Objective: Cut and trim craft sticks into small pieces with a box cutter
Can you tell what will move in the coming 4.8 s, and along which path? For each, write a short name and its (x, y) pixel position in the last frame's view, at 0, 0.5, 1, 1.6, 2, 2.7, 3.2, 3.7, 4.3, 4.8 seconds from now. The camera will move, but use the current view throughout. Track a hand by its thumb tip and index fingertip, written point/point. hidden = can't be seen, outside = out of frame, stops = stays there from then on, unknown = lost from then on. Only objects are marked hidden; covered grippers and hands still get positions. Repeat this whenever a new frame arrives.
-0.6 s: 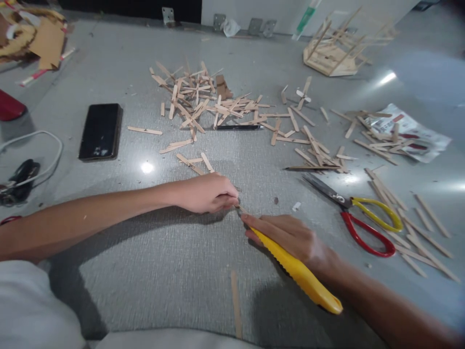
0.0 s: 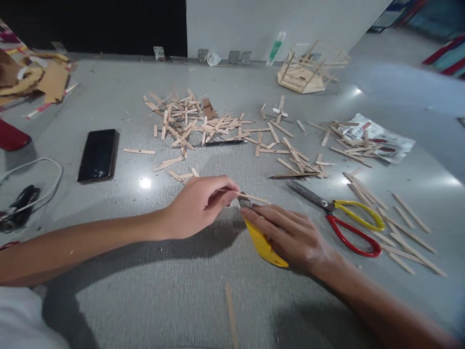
yellow box cutter: (262, 242) (277, 206) (290, 177) (285, 206) (256, 211) (265, 228) (248, 220) (251, 228) (256, 229) (252, 220)
wooden craft stick: (248, 197) (264, 211) (249, 197) (229, 221) (233, 203) (233, 205) (231, 207) (232, 213) (230, 211) (227, 211)
left hand: (240, 195)/(238, 204) (242, 212)/(253, 212) (242, 196)/(242, 203) (226, 212)/(229, 212) (227, 206)/(219, 221) (222, 209)/(216, 222) (230, 210)/(213, 223) (230, 213)/(212, 225) (228, 215)/(214, 229) (227, 216)/(212, 229)
right hand: (264, 227)/(243, 214) (270, 213)/(252, 206) (287, 183)/(278, 174) (267, 202)/(268, 192) (265, 219)/(254, 202) (273, 230)/(246, 205) (266, 229)/(242, 210) (269, 232)/(242, 213) (267, 237)/(243, 216) (262, 230)/(245, 224)

